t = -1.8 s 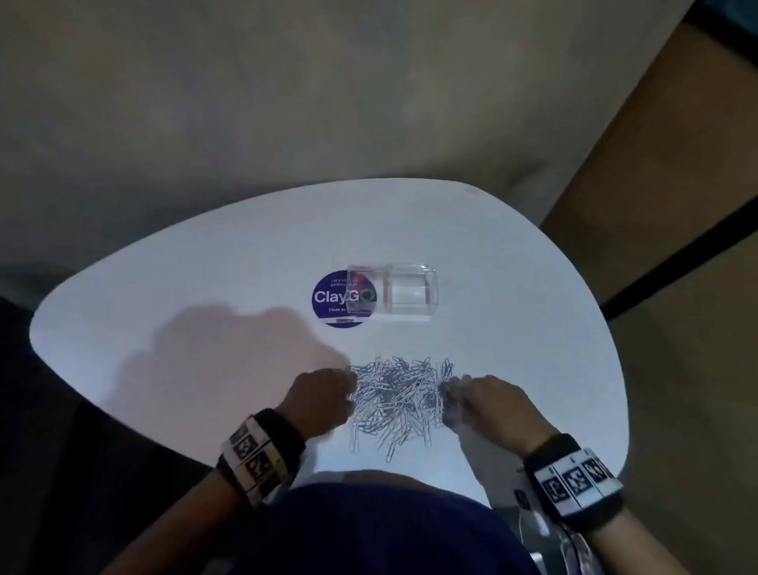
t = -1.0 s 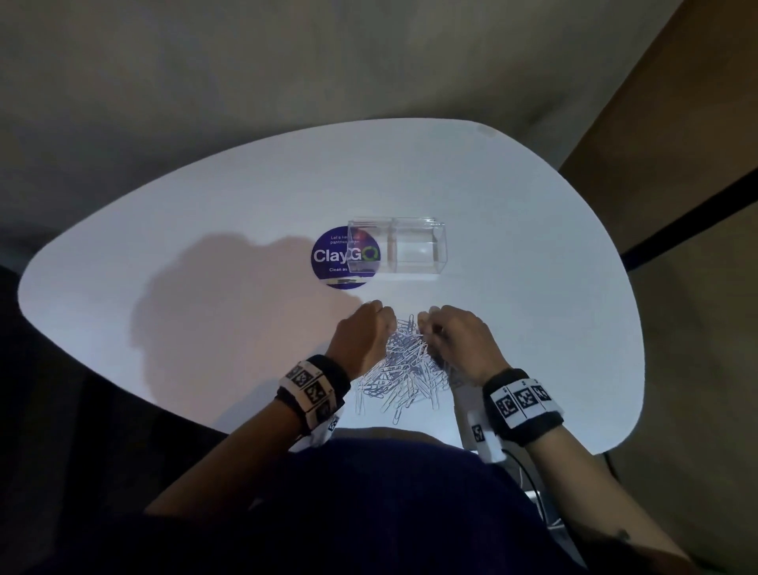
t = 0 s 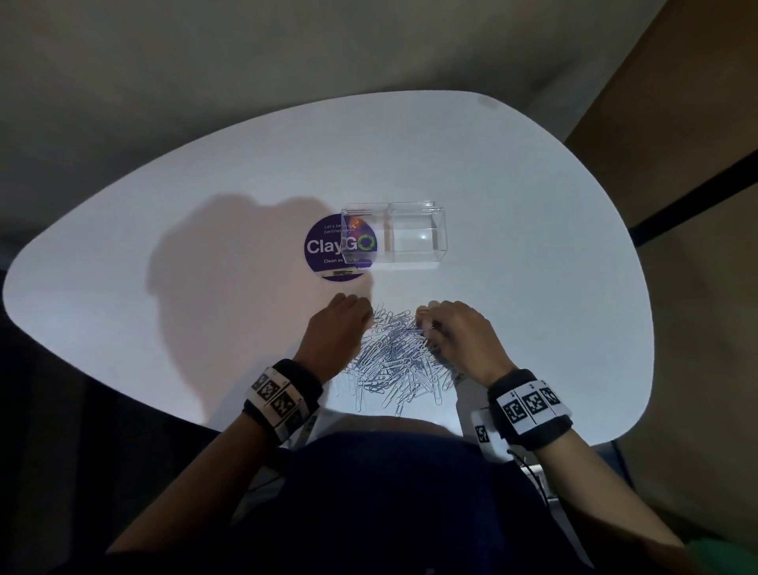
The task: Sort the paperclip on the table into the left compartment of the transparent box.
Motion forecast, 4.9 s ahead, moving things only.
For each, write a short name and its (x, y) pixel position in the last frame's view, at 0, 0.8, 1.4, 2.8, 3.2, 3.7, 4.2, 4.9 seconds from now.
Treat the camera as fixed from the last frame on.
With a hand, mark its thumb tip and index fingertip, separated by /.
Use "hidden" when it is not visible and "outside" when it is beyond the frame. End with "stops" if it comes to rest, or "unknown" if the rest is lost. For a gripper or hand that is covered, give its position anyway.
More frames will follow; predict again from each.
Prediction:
left hand: (362, 319)/(363, 324) (392, 327)/(392, 331) (363, 322)/(372, 319) (353, 227)/(368, 228) (354, 212)/(366, 214) (337, 273)/(349, 270) (405, 315)/(389, 296) (385, 310)/(379, 307)
right hand: (435, 335)/(431, 338) (417, 336)/(416, 325) (433, 329)/(424, 322) (402, 281)/(405, 274) (396, 234)/(394, 224) (385, 220)/(377, 219) (449, 309)/(445, 302) (436, 311)/(440, 320)

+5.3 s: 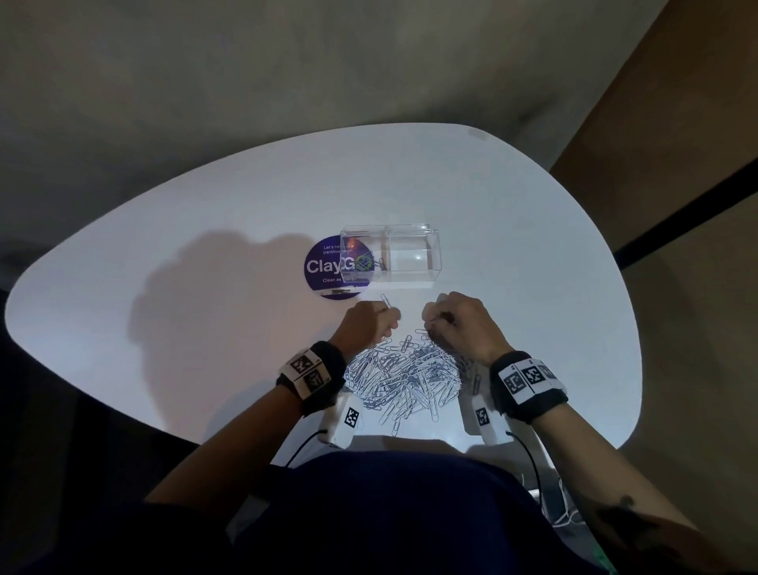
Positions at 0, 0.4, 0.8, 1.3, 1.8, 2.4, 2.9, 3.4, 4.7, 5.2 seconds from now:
left hand: (402, 319)/(393, 331) (401, 341)/(401, 346) (378, 330)/(380, 334) (372, 314)/(355, 328) (353, 357)/(347, 348) (346, 333)/(346, 329) (358, 364)/(358, 349) (357, 362)/(355, 365) (353, 246)/(365, 239) (324, 316)/(326, 320)
right hand: (436, 323)/(429, 324) (431, 336)/(431, 341) (428, 319)/(421, 319) (383, 308)/(393, 325) (392, 305)/(394, 310) (409, 324)/(401, 326) (396, 364)/(391, 359) (402, 348)/(401, 345) (378, 232)/(375, 245) (373, 249)/(368, 254)

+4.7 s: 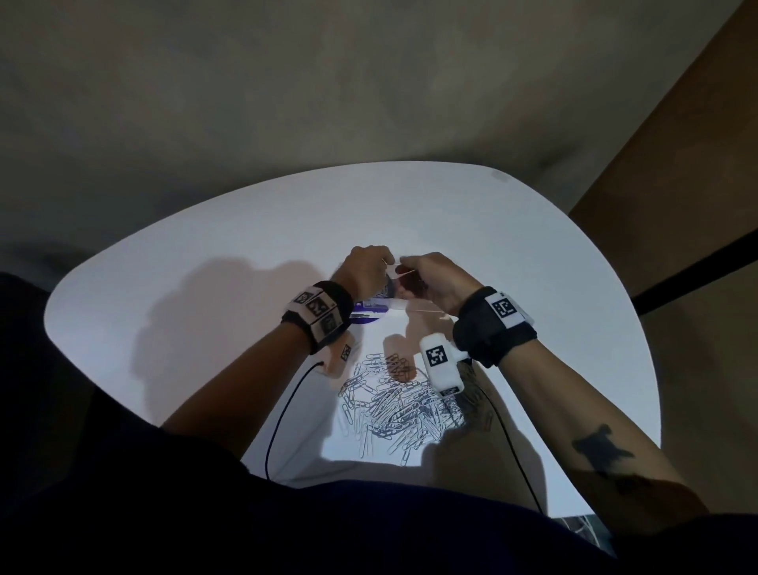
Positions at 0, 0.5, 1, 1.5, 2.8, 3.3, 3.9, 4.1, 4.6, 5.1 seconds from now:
left hand: (376, 274)/(388, 267) (343, 339)/(344, 342) (353, 350)/(359, 351) (354, 379)/(349, 379) (366, 370)/(360, 373) (353, 362)/(347, 372) (357, 378)/(350, 377) (357, 380)/(354, 381) (362, 359)/(369, 358) (383, 369)/(378, 368)
right hand: (402, 262)/(398, 274) (396, 278)/(391, 283) (396, 374)/(396, 367) (421, 359)/(420, 349) (396, 355)/(391, 344) (412, 350)/(402, 356) (399, 342)/(407, 362) (395, 362)/(398, 359) (408, 367)/(412, 367) (423, 357)/(422, 357)

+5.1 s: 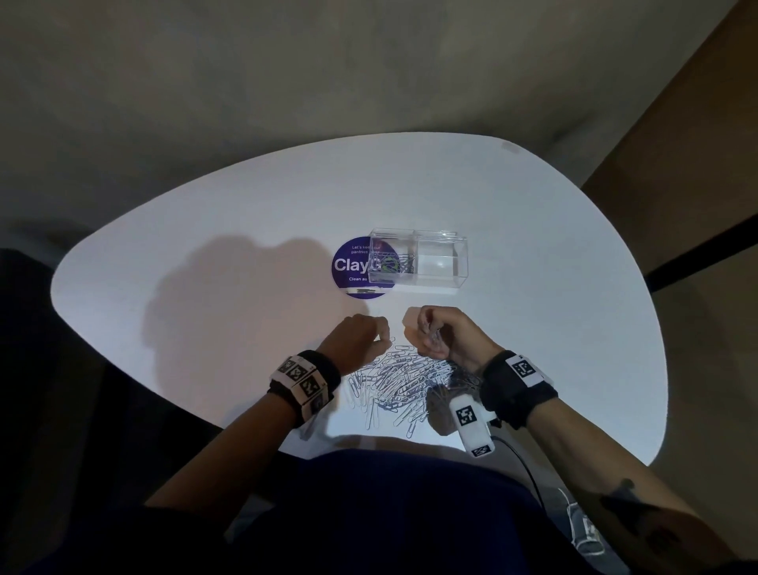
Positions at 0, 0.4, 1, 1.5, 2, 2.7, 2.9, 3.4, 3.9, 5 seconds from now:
small bunch of paperclips: hidden hidden hidden (415, 324) (419, 333) (422, 332) (423, 333) (423, 331) (428, 331) (422, 345)
left hand: (389, 343)/(384, 342) (387, 347)/(386, 329) (383, 340)/(380, 330) (377, 344)/(366, 352) (391, 328)/(379, 333) (388, 354)/(392, 347) (402, 348)/(402, 337) (395, 340)/(383, 347) (397, 334)/(378, 341) (379, 334)/(371, 343)
right hand: (430, 330)/(428, 330) (400, 330)/(400, 333) (415, 344)/(415, 348) (426, 328)/(430, 330) (420, 350)/(437, 349) (431, 346)/(436, 347) (435, 333)/(437, 337) (435, 341)/(432, 340) (436, 348)/(443, 348) (419, 354)/(420, 358)

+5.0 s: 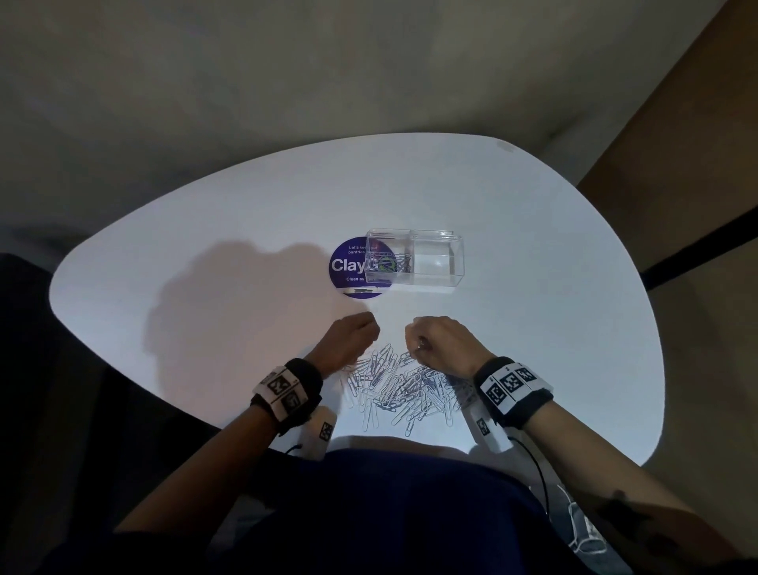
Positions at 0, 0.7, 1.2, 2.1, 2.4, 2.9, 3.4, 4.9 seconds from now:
metal paperclip: hidden hidden hidden (439, 322) (439, 322) (439, 322) (439, 322) (444, 302)
left hand: (376, 333)/(368, 342) (392, 253)/(400, 248) (338, 274)/(348, 278) (337, 369)/(329, 373) (353, 369)/(333, 369) (402, 338)/(387, 352) (418, 334)/(423, 326) (411, 337)/(418, 332)
right hand: (417, 353)/(418, 356) (428, 323)/(414, 329) (376, 239)/(371, 248) (497, 367)/(491, 366) (484, 396)/(504, 396) (492, 384)/(505, 382) (473, 371)/(467, 355) (449, 315)/(460, 318)

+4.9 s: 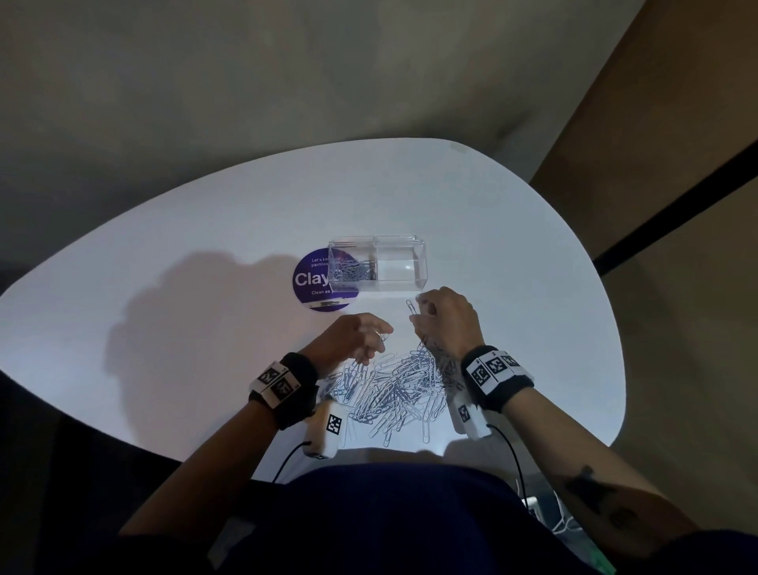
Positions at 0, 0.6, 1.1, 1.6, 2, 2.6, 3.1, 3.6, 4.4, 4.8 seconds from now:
metal paperclip: (411, 307) (400, 318) hidden hidden hidden hidden hidden hidden hidden hidden
left hand: (381, 347)/(387, 340) (360, 354)/(355, 349) (359, 354)/(358, 353) (359, 352)/(348, 357) (329, 339)/(322, 339) (323, 337)/(324, 334) (321, 336)/(313, 342) (316, 351)/(306, 352) (328, 313)/(326, 314) (359, 262)/(369, 265)
right hand: (417, 320)/(428, 321) (407, 327)/(416, 323) (425, 319)/(425, 319) (437, 352)/(444, 349) (433, 338)/(416, 335) (388, 350)/(391, 354) (377, 358)/(377, 363) (360, 376)/(353, 366) (378, 330)/(372, 331) (378, 289)/(373, 295)

